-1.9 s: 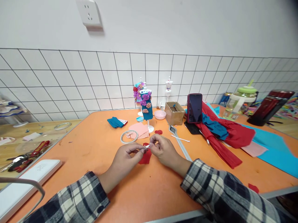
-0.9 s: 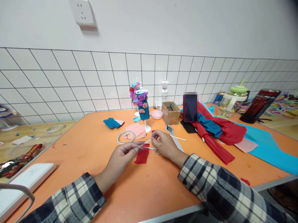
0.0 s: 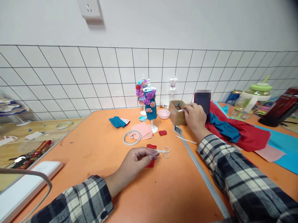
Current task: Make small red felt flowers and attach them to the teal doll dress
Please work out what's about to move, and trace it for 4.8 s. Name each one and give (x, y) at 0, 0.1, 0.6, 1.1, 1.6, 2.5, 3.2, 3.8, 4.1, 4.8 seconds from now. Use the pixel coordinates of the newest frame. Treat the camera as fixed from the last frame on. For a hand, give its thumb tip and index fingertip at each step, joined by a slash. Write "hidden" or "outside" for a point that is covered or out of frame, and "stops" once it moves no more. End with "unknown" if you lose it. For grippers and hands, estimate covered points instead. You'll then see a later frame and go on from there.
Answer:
left hand: (155, 157)/(155, 160) (155, 157)/(155, 160) (156, 160)/(156, 162) (148, 153)/(149, 156) (151, 154)/(152, 157) (149, 154)/(149, 157) (149, 155)/(151, 155) (147, 154)/(152, 147) (148, 154)/(153, 149) (149, 154)/(154, 152)
right hand: (185, 110)/(184, 109) (185, 111)/(182, 109) (188, 116)/(186, 106) (155, 156)/(149, 146) (154, 149)/(152, 149) (156, 146)/(159, 153) (154, 151)/(151, 152) (182, 139)/(181, 139) (185, 138)/(183, 137) (183, 140)/(185, 138)

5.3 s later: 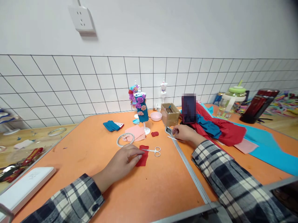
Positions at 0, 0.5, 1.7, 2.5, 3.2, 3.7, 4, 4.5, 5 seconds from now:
left hand: (140, 155)/(145, 155) (139, 156)/(145, 157) (140, 158)/(145, 158) (140, 158)/(146, 158) (139, 159)/(146, 160) (139, 160)/(146, 160) (141, 168)/(145, 166) (138, 167)/(142, 169) (142, 164)/(144, 167)
right hand: (176, 136)/(174, 136) (176, 139)/(174, 139) (175, 138)/(172, 139) (175, 135)/(169, 136) (174, 136)/(171, 137) (173, 137)/(172, 138) (172, 131)/(169, 129) (160, 146)/(160, 147) (148, 160)/(146, 161)

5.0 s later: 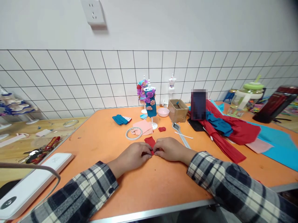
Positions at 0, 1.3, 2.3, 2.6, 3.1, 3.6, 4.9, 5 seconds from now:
left hand: (150, 156)/(152, 159) (152, 152)/(154, 154) (152, 151)/(155, 152) (153, 151)/(155, 153) (150, 148)/(153, 151) (152, 148)/(154, 150) stops
right hand: (156, 153)/(154, 153) (156, 151)/(156, 152) (157, 150)/(157, 151) (157, 150)/(157, 151) (156, 148)/(155, 149) stops

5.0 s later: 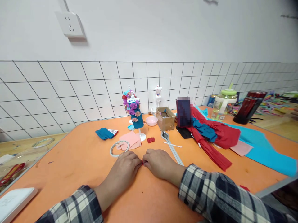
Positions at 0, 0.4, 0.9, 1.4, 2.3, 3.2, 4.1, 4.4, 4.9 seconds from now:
red felt strip: (142, 162) (143, 162) (143, 163) (142, 163) (143, 156) (144, 158) (139, 147) (142, 150) (142, 148)
left hand: (141, 163)/(142, 168) (140, 163)/(141, 168) (141, 163)/(143, 168) (142, 165)/(144, 166) (137, 157)/(139, 160) (138, 159)/(141, 162) (136, 151)/(137, 151) (139, 153)/(140, 154) (140, 152)/(141, 153)
right hand: (145, 163)/(146, 164) (145, 163)/(147, 163) (146, 162)/(147, 163) (146, 163)/(146, 163) (174, 138)/(173, 141) (173, 143)/(173, 145) (136, 154)/(140, 156) (137, 154)/(142, 158) (141, 150)/(142, 156)

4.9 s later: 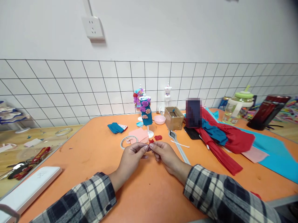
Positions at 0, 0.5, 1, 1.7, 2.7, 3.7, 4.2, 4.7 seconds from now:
red felt strip: (151, 142) (150, 142) (151, 143) (149, 143) (155, 163) (152, 154) stops
left hand: (149, 146)/(149, 148) (149, 147)/(150, 146) (149, 146)/(149, 147) (147, 146)/(148, 147) (146, 161)/(152, 163) (146, 155)/(149, 155) stops
right hand: (150, 145)/(150, 150) (150, 143)/(149, 149) (150, 144)/(149, 149) (148, 146)/(148, 149) (156, 146)/(152, 146) (150, 160)/(146, 152) (151, 156)/(146, 154) (150, 155)/(153, 151)

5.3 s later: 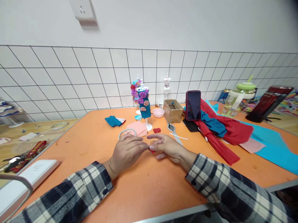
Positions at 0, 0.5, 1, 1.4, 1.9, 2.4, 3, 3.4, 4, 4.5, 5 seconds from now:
red felt strip: (152, 151) (151, 150) (152, 148) (148, 144) (148, 137) (147, 137) (151, 139) (151, 140) (147, 141) (147, 146) (149, 154)
left hand: (144, 147)/(147, 147) (142, 147)/(148, 147) (143, 147)/(149, 147) (146, 144)/(148, 144) (144, 140)/(145, 141) (141, 139)/(143, 139) (145, 140)/(146, 141) (147, 142)/(148, 143) (150, 147)/(151, 146) (149, 152)/(151, 153) (152, 157)/(149, 158)
right hand: (148, 147)/(148, 139) (147, 147)/(148, 146) (152, 144)/(151, 144) (150, 143)/(149, 143) (150, 144)/(150, 145) (148, 141)/(146, 147) (147, 143)/(149, 143) (147, 143)/(151, 143) (148, 145)/(150, 143) (148, 151)/(146, 144) (149, 159)/(149, 150)

